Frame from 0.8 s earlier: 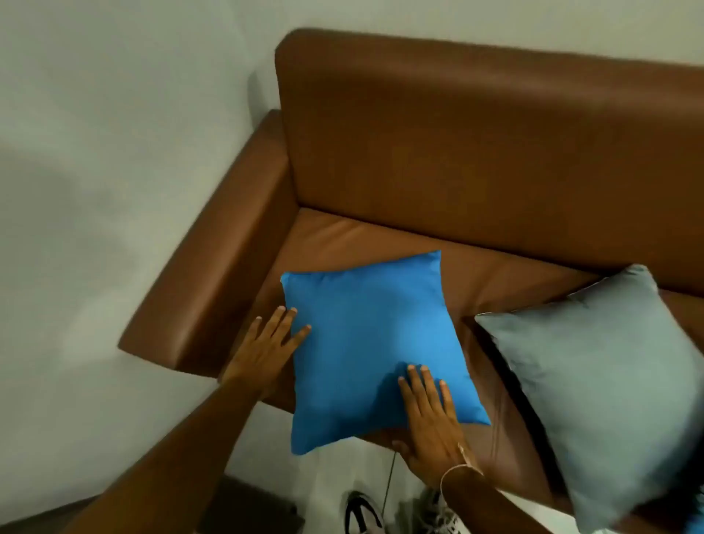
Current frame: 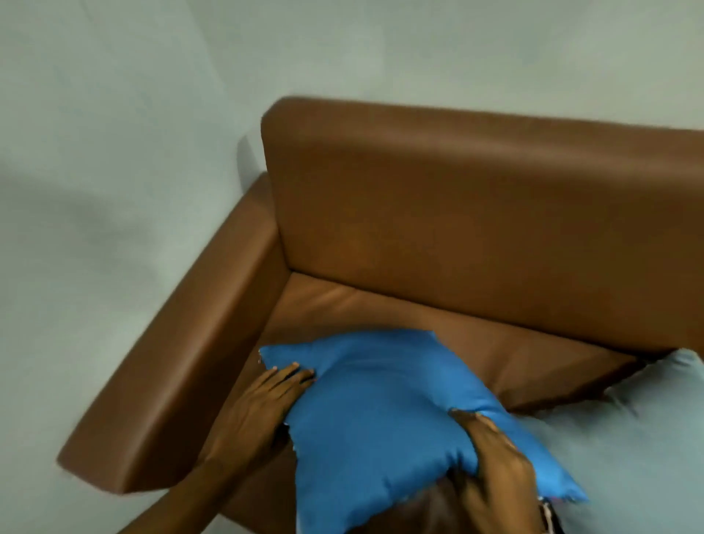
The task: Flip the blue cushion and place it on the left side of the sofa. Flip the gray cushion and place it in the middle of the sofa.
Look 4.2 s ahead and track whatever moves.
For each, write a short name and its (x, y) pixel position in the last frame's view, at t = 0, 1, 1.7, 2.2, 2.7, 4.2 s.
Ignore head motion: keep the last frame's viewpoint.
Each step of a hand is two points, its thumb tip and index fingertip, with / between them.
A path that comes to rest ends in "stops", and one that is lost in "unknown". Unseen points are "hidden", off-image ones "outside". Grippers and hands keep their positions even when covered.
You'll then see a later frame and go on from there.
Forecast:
blue cushion with fan-patterned side: (385, 424) (343, 247) (333, 259) stops
gray cushion with cream floral side: (644, 457) (644, 457) (644, 457) (676, 499) outside (625, 296)
left hand: (287, 430)/(309, 379) (286, 195)/(279, 184) outside/(613, 528) (557, 474)/(590, 431) (541, 356)/(539, 327) (702, 528)/outside
right hand: (459, 460)/(450, 411) (399, 216)/(414, 219) outside unknown

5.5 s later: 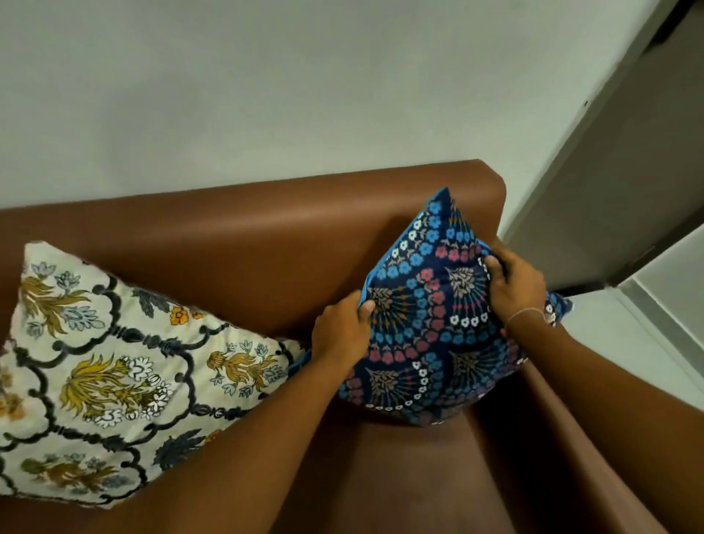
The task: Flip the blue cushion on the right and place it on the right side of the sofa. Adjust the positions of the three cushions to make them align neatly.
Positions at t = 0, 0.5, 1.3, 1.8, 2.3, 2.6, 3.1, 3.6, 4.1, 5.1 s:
gray cushion with cream floral side: (121, 380) (121, 380) (121, 380) (121, 380) (121, 380) (121, 380) (120, 370) (131, 381) (92, 384) (92, 384)
blue cushion with fan-patterned side: (435, 319) (423, 325) (415, 328) (415, 328) (415, 328) (415, 328) (415, 328) (415, 328) (415, 328) (426, 310)
left hand: (371, 297)/(366, 298) (342, 299)/(330, 276) outside outside outside outside (36, 438)/outside (38, 446)/outside (316, 330)/(276, 249) (380, 340)/(334, 289)
right hand: (492, 254)/(490, 250) (501, 266)/(512, 258) outside outside outside (102, 349)/(182, 269) (202, 381)/(228, 344) (218, 409)/(240, 331) (430, 261)/(466, 210) (473, 347)/(493, 301)

